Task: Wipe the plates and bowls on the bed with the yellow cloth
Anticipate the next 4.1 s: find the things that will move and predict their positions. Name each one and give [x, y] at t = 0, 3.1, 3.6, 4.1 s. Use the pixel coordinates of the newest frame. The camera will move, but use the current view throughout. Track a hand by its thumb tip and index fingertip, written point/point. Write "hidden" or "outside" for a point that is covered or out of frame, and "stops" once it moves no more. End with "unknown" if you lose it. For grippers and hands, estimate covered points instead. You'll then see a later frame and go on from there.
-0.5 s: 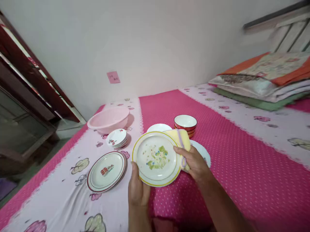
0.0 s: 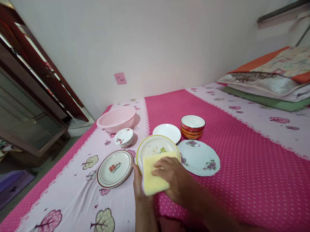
yellow cloth: [155, 173] [149, 175] [183, 165] [185, 201]
yellow-rimmed plate with green floral print: [158, 157] [205, 159] stops
right hand: [165, 181]/[150, 173] [162, 186]/[151, 175] [186, 156]/[181, 148] [191, 202]/[181, 187]

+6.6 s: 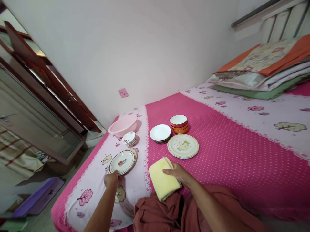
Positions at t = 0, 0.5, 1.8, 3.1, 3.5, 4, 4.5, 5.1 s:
yellow cloth: [164, 178] [163, 178] [167, 170] [150, 153] [159, 137] [161, 150] [150, 149] [165, 143]
red-rimmed plate with red motif: hidden hidden [146, 147] [154, 145] [161, 152] [154, 148] [165, 148] [155, 149]
right hand: [163, 171]/[162, 168] [162, 171]/[161, 167] [166, 161]/[167, 161] [156, 160]/[147, 157] [163, 147]/[154, 137] [167, 156]/[160, 156] [153, 156]/[144, 149] [168, 149]/[161, 147]

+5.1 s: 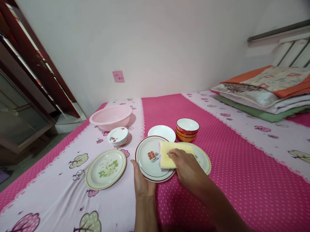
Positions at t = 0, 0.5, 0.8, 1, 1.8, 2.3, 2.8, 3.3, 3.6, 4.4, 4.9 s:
yellow cloth: [173, 155] [147, 176] [154, 157] [167, 147] [155, 155] [166, 164] [145, 173] [168, 143] [174, 152] [159, 148] [169, 156]
red-rimmed plate with red motif: [155, 159] [165, 160] [171, 160] [166, 165] [164, 160] [150, 158] [157, 161] [165, 163] [159, 160] [168, 162] [155, 159]
right hand: [178, 164]/[166, 158] [154, 187]/[140, 178] [156, 168]/[145, 155] [170, 159]/[158, 146] [164, 173]/[149, 154] [173, 173]/[160, 165] [152, 184]/[139, 173] [173, 160]/[161, 142] [184, 166]/[167, 155] [162, 165]/[153, 147] [177, 166]/[165, 161]

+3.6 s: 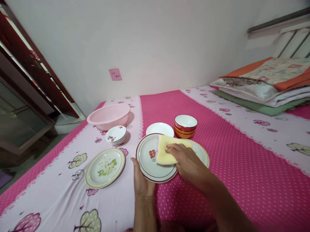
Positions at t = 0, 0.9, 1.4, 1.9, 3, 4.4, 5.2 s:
yellow cloth: [171, 149] [156, 146] [167, 153] [148, 165] [146, 170] [140, 162] [174, 144]
red-rimmed plate with red motif: [157, 158] [166, 160] [153, 157] [160, 155] hidden [145, 156] [149, 155]
left hand: [135, 155]/[148, 146] [142, 156]/[149, 146] [131, 158]/[143, 147] [140, 162]/[143, 157] unknown
right hand: [181, 163]/[165, 152] [160, 163]/[150, 145] [175, 164]/[163, 159] [158, 174]/[143, 166] [157, 180]/[142, 170] [145, 171]/[135, 160] [167, 146]/[164, 141]

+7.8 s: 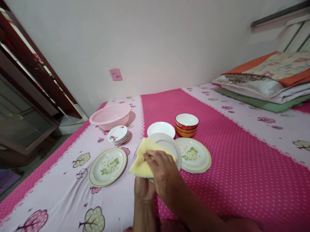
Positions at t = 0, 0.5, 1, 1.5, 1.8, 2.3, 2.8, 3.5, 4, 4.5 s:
yellow cloth: [147, 159] [166, 147] [152, 164] [162, 143] [177, 151] [152, 172] [147, 161] [175, 146] [148, 172] [149, 156]
red-rimmed plate with red motif: [161, 157] [158, 158] [152, 157] [164, 165] [158, 159] [150, 159] [154, 159] [159, 158] [146, 158] [165, 157]
left hand: [142, 163]/[144, 152] [136, 157]/[148, 147] [133, 159]/[146, 151] [145, 157]/[155, 149] [134, 158]/[144, 150] [126, 162]/[145, 153] unknown
right hand: [151, 169]/[141, 156] [176, 158]/[165, 150] [161, 178]/[148, 167] [168, 156]/[157, 142] [179, 152]/[171, 148] [165, 184]/[151, 179] [155, 172]/[141, 162] [178, 148]/[173, 143] [159, 181]/[148, 177] [152, 164]/[146, 159]

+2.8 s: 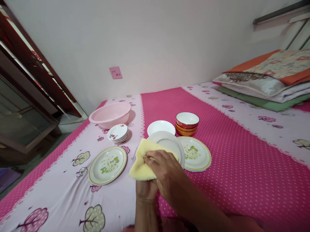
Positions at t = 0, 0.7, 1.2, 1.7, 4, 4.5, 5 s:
yellow cloth: [147, 160] [176, 145] [149, 171] [149, 155] [156, 158] [141, 165] [141, 164]
red-rimmed plate with red motif: [154, 157] [159, 157] [146, 156] [165, 156] [152, 153] [146, 155] [140, 156]
right hand: [155, 171]/[141, 161] [178, 147]/[173, 142] [159, 179]/[148, 176] [152, 163]/[146, 158] [154, 168]/[148, 163] [139, 180]/[132, 164] [141, 175]/[132, 158]

